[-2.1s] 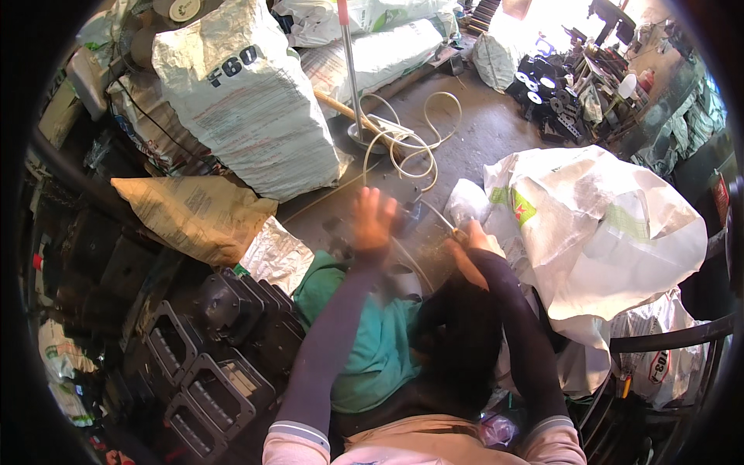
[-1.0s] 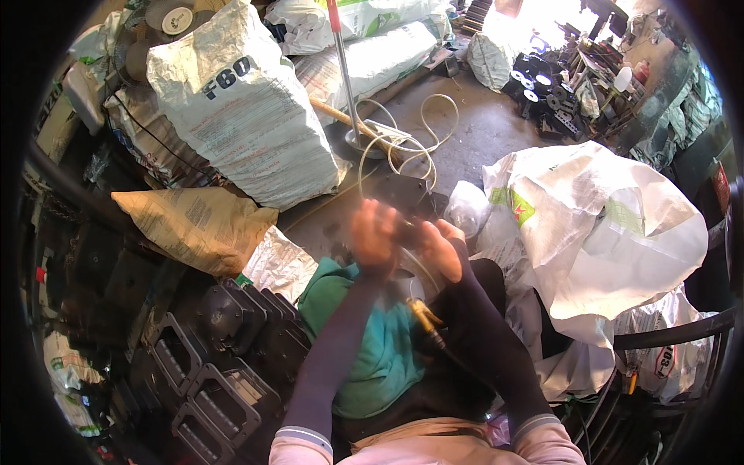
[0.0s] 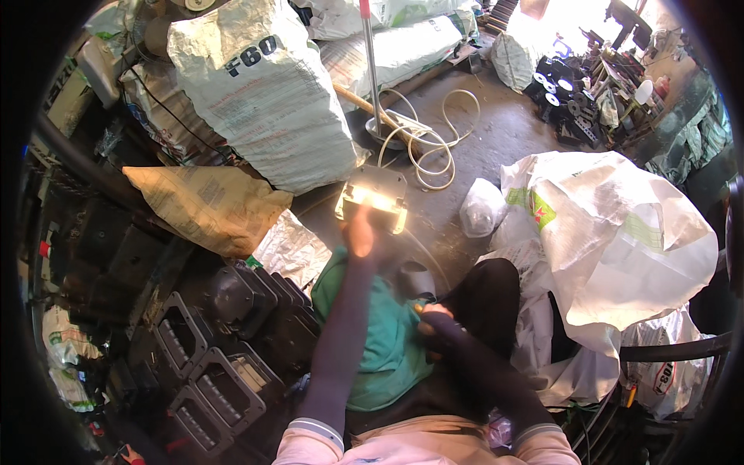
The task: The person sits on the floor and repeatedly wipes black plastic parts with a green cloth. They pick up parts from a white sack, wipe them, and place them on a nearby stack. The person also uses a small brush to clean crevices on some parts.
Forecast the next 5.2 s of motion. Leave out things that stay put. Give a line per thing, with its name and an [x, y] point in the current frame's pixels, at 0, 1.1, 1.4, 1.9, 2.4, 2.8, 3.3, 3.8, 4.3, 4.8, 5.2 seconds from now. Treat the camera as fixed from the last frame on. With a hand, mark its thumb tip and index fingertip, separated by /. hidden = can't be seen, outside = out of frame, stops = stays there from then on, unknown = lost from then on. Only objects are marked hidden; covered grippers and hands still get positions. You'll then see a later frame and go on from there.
black plastic housing: [373, 199] [359, 185] [367, 187] [376, 188] [358, 185] [367, 194] [366, 200] [364, 218] [370, 221] [336, 268] [351, 283]
yellow air blow gun: [421, 312] [428, 218] [428, 209] [418, 239] [452, 253] [431, 327] hidden hidden hidden hidden hidden
green cloth: [374, 337] [374, 337] [374, 337] [374, 337] [374, 337] [374, 337] [380, 340] [374, 339] [408, 312] [402, 315] [390, 321]
left hand: [367, 199]/[357, 202] [366, 200]/[340, 182] [363, 200]/[347, 182] [380, 205]/[362, 183] [353, 196]/[348, 182] [348, 193]/[358, 190] [332, 194]/[351, 180] [329, 212]/[345, 200] [324, 214]/[355, 207] [322, 279]/[344, 274] [331, 295]/[352, 294]
right hand: [418, 318]/[420, 315] [421, 239]/[433, 232] [422, 231]/[432, 225] [416, 266]/[426, 252] [443, 268]/[451, 265] [423, 339]/[440, 328] [397, 340]/[397, 334] [400, 314]/[402, 316] [465, 263]/[454, 256] [352, 309]/[345, 266] [386, 270]/[383, 259]

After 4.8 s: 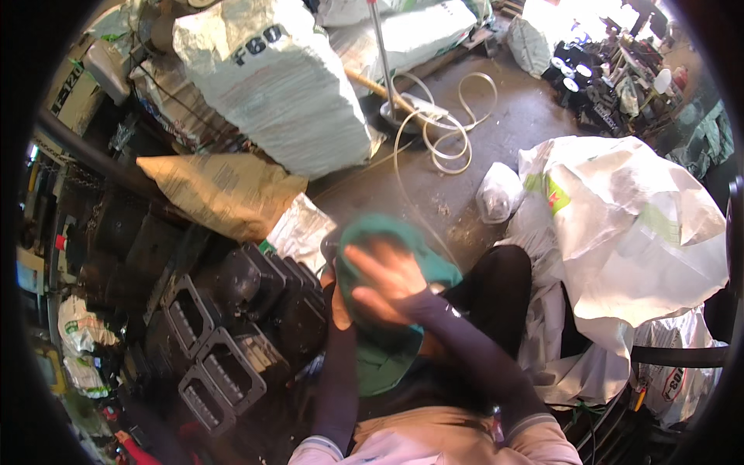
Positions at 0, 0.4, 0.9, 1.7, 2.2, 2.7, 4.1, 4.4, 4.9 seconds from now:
black plastic housing: [343, 250] [357, 265] [353, 268] [346, 276] [355, 283] [347, 278] [355, 283] [349, 280] [356, 284]
green cloth: [389, 296] [381, 303] [398, 316] [398, 300] [418, 321] [420, 284] [402, 312] [396, 320] [434, 310]
left hand: [328, 261]/[351, 256] [336, 277]/[358, 277] [306, 280]/[330, 262] [303, 285]/[326, 269] [319, 274]/[339, 264] [308, 275]/[336, 265] [378, 307]/[338, 261] [374, 303]/[332, 258] [363, 327]/[335, 262]
right hand: [355, 291]/[348, 247] [392, 252]/[391, 241] [440, 293]/[433, 292] [391, 338]/[387, 312] [390, 250]/[394, 227] [381, 322]/[391, 275] [393, 320]/[388, 304] [375, 262]/[370, 247] [417, 282]/[413, 252]

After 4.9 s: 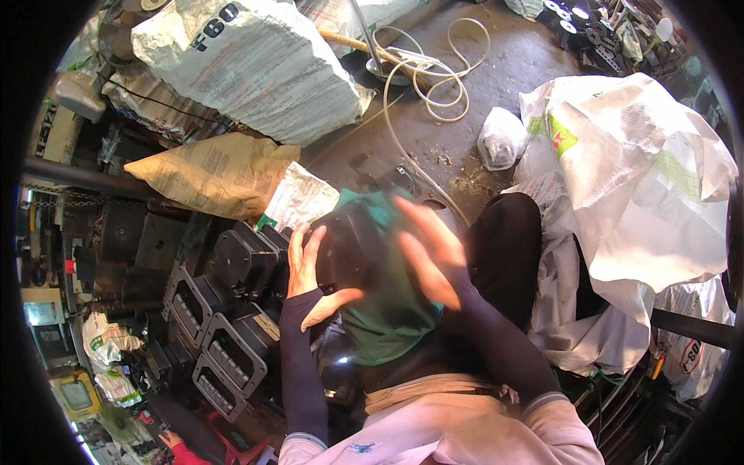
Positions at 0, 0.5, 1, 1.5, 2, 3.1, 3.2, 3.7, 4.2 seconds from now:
black plastic housing: [346, 249] [339, 237] [353, 251] [352, 245] [356, 240] [347, 246] [346, 246] [348, 249] [323, 251]
green cloth: [387, 285] [393, 267] [385, 280] [381, 292] [390, 286] [387, 285] [386, 285] [394, 266] [399, 282]
left hand: [360, 293]/[321, 228] [360, 260]/[305, 229] [366, 296]/[334, 244] [368, 273]/[338, 206] [378, 261]/[309, 219] [362, 252]/[300, 227] [362, 249]/[300, 226] [383, 269]/[303, 234] [278, 280]/[299, 252]
right hand: [407, 241]/[400, 208] [373, 312]/[368, 288] [397, 213]/[391, 196] [372, 240]/[370, 212] [423, 269]/[416, 251] [425, 258]/[421, 232] [407, 239]/[404, 210] [399, 322]/[389, 297] [460, 250]/[458, 213]

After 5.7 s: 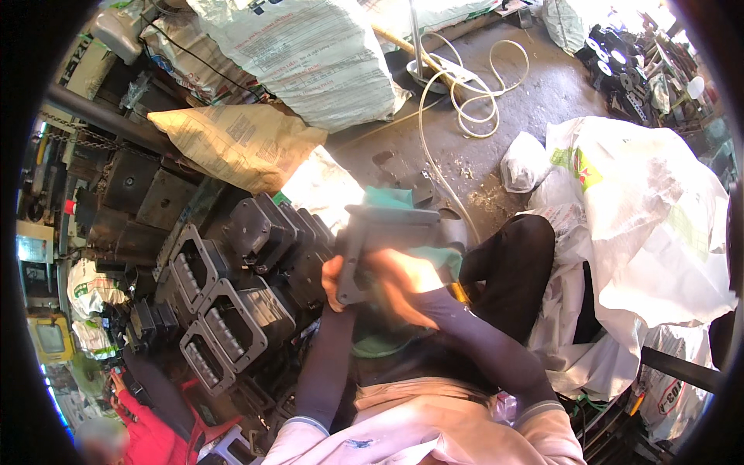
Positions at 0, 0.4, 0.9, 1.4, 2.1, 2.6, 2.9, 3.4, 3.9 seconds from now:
black plastic housing: [386, 246] [390, 253] [373, 249] [372, 239] [394, 251] [388, 251] [388, 249] [382, 241] [394, 280]
green cloth: [401, 285] [416, 274] [407, 300] [411, 278] [414, 276] [417, 276] [406, 299] [412, 315] [412, 315]
left hand: [328, 263]/[358, 246] [331, 264]/[360, 265] [338, 268]/[340, 246] [342, 261]/[353, 246] [338, 266]/[361, 245] [367, 253]/[353, 251] [349, 264]/[369, 239] [332, 266]/[361, 241] [370, 284]/[355, 238]
right hand: [388, 281]/[365, 264] [367, 315]/[352, 274] [441, 316]/[433, 285] [358, 324]/[348, 286] [393, 313]/[392, 272] [372, 323]/[366, 287] [417, 329]/[416, 296] [438, 257]/[445, 224] [424, 268]/[429, 230]

